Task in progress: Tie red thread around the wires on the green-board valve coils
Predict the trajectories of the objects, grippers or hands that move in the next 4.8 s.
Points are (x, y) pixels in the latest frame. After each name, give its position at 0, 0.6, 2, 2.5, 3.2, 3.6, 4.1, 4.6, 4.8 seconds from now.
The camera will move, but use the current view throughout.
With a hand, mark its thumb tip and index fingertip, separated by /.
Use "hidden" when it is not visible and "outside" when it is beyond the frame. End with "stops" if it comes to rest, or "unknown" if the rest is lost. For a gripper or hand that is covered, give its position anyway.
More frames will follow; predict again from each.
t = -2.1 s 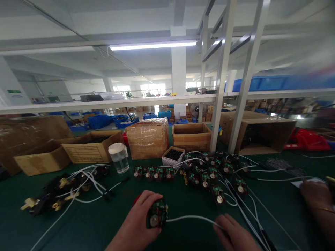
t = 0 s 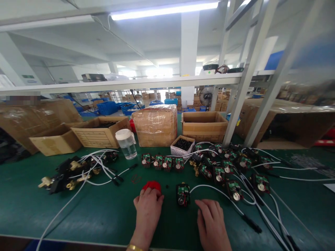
piece of red thread: hidden (148, 188) (137, 182) (144, 184) (141, 183) (125, 183) (148, 191) (177, 198) (182, 197)
left hand: (159, 196)/(160, 198) (147, 184)/(148, 188) (133, 173)/(133, 178) (143, 177)/(142, 180) unknown
right hand: (200, 212)/(194, 203) (201, 212)/(193, 205) (151, 213)/(141, 200) (150, 188)/(145, 185) (154, 184)/(148, 190) (150, 188)/(152, 195) (159, 188)/(152, 188) (182, 198)/(182, 199) (187, 197)/(186, 199)

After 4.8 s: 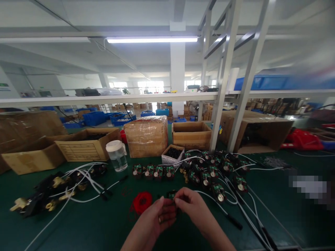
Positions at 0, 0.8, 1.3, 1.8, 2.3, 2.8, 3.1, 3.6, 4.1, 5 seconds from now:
piece of red thread: (172, 202) (171, 206) (161, 242) outside outside (154, 250) (154, 248) (164, 230) (168, 209) (174, 206)
left hand: (165, 196)/(172, 203) (169, 205)/(169, 206) (159, 216)/(175, 216) (148, 218)/(165, 204) (141, 217)/(159, 202) (142, 218)/(157, 204) (144, 215)/(157, 203) (146, 211)/(155, 205) (170, 212)/(173, 207) (171, 206)/(170, 210)
right hand: (176, 201)/(176, 203) (180, 197)/(171, 212) (165, 240)/(162, 241) (183, 214)/(181, 219) (174, 238)/(174, 244) (178, 227)/(181, 236) (177, 219)/(177, 226) (170, 229)/(168, 230) (176, 217)/(170, 211) (181, 207)/(180, 208)

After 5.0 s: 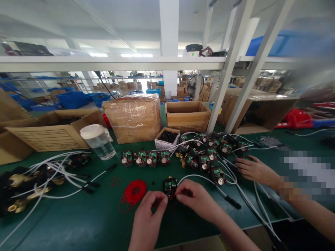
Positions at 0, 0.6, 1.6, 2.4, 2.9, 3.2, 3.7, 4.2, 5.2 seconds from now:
piece of red thread: (172, 197) (170, 187) (170, 182) stops
left hand: (168, 198)/(167, 202) (166, 190)/(165, 192) (164, 185)/(165, 185) (163, 184)/(164, 181) (163, 183)/(164, 182) (163, 183)/(164, 182) (164, 183)/(165, 183) stops
right hand: (179, 198)/(178, 198) (178, 188)/(177, 187) (177, 184)/(177, 188) (177, 184)/(177, 188) (178, 184)/(177, 184) (177, 185)/(175, 180) (172, 182)/(170, 181) (173, 180)/(173, 181) (172, 182)/(174, 181)

